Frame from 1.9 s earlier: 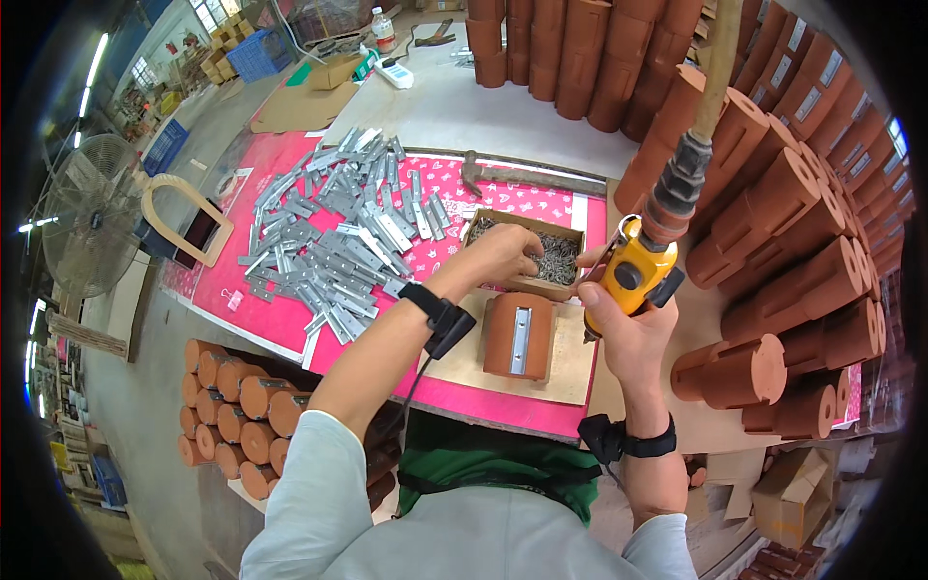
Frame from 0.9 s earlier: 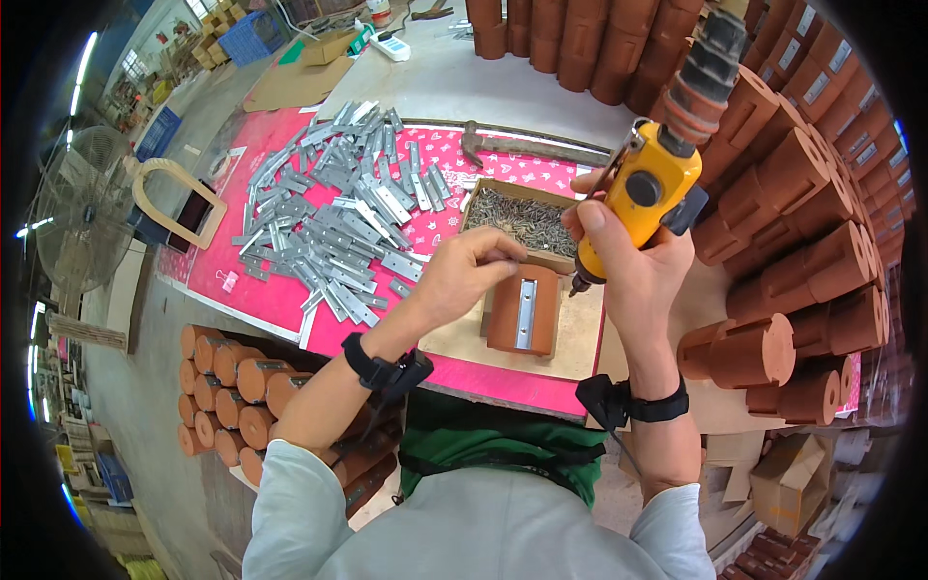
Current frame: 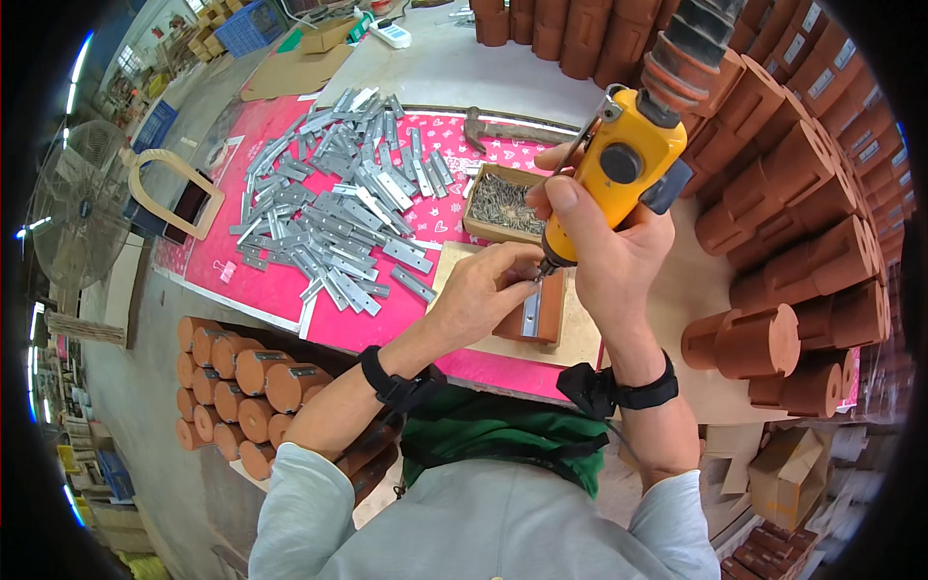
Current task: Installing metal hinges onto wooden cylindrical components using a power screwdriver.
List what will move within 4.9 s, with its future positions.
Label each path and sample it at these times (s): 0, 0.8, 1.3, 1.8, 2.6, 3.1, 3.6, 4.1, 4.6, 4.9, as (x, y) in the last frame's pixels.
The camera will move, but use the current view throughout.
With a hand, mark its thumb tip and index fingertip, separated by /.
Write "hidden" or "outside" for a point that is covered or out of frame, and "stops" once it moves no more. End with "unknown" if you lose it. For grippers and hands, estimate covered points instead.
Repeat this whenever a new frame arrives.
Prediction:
yellow power screwdriver: (621, 167) (612, 169) (599, 174) (603, 188) (598, 197) (642, 180) (662, 203) stops
small metal screw: hidden hidden hidden hidden hidden hidden hidden hidden (507, 204) (532, 289)
left hand: (531, 287)/(538, 253) (531, 287)/(536, 257) (528, 281)/(533, 258) (534, 304)/(539, 251) (539, 325)/(543, 250) (515, 224)/(518, 207) (510, 216)/(513, 212) (510, 202)/(505, 196) (499, 206)/(497, 200) (521, 294)/(524, 283)
right hand: (560, 183)/(571, 151) (548, 192)/(563, 161) (530, 200)/(558, 164) (528, 215)/(557, 176) (533, 216)/(540, 202) (585, 197)/(599, 169) (610, 215)/(625, 189) (598, 225)/(626, 192) (605, 217)/(623, 190) (582, 228)/(607, 185)

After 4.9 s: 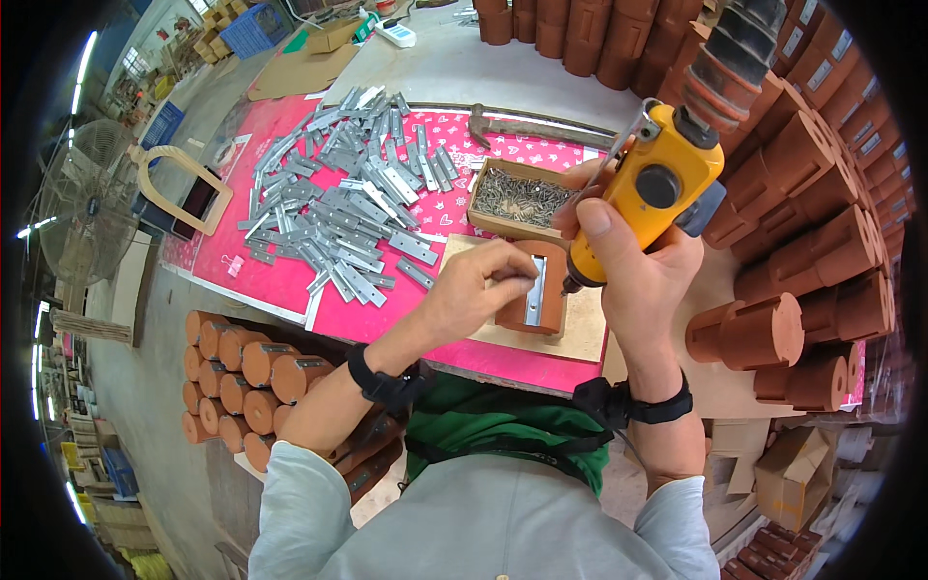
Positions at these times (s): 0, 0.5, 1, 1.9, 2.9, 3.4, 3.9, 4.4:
yellow power screwdriver: (657, 181) (635, 187) (631, 189) (588, 209) (597, 224) (650, 213) (652, 229) (640, 225)
brown grooved wooden cylinder: (534, 290) (534, 290) (534, 290) (528, 302) (530, 299) (555, 297) (555, 296) (539, 289)
small metal screw: (535, 278) (537, 301) (535, 302) hidden hidden hidden hidden hidden
left hand: (524, 284)/(527, 273) (529, 309)/(539, 274) (527, 308)/(533, 281) (535, 325)/(538, 269) (541, 340)/(548, 256) (530, 341)/(561, 253) (533, 322)/(565, 268) (505, 331)/(525, 255)
right hand: (579, 209)/(603, 169) (557, 216)/(582, 159) (550, 222)/(565, 172) (518, 244)/(540, 206) (525, 249)/(543, 210) (589, 245)/(626, 188) (608, 252)/(638, 206) (587, 250)/(619, 200)

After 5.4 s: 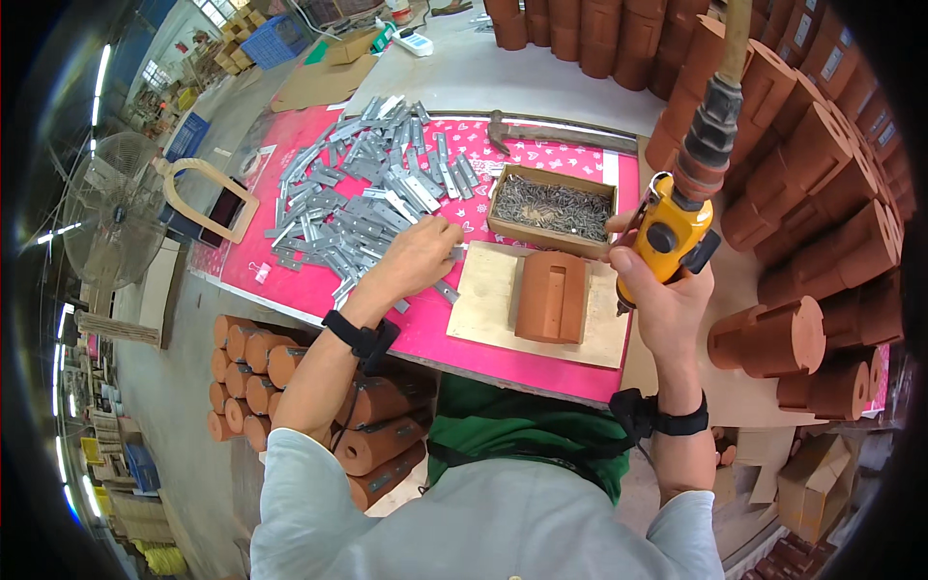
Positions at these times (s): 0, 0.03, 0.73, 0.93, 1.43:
silver metal hinge plate: (451, 254) (452, 253) (550, 299) (556, 308) (556, 315)
left hand: (447, 259)/(456, 243) (448, 257)/(457, 240) (536, 330)/(539, 321) (540, 349)/(546, 338) (537, 355)/(538, 350)

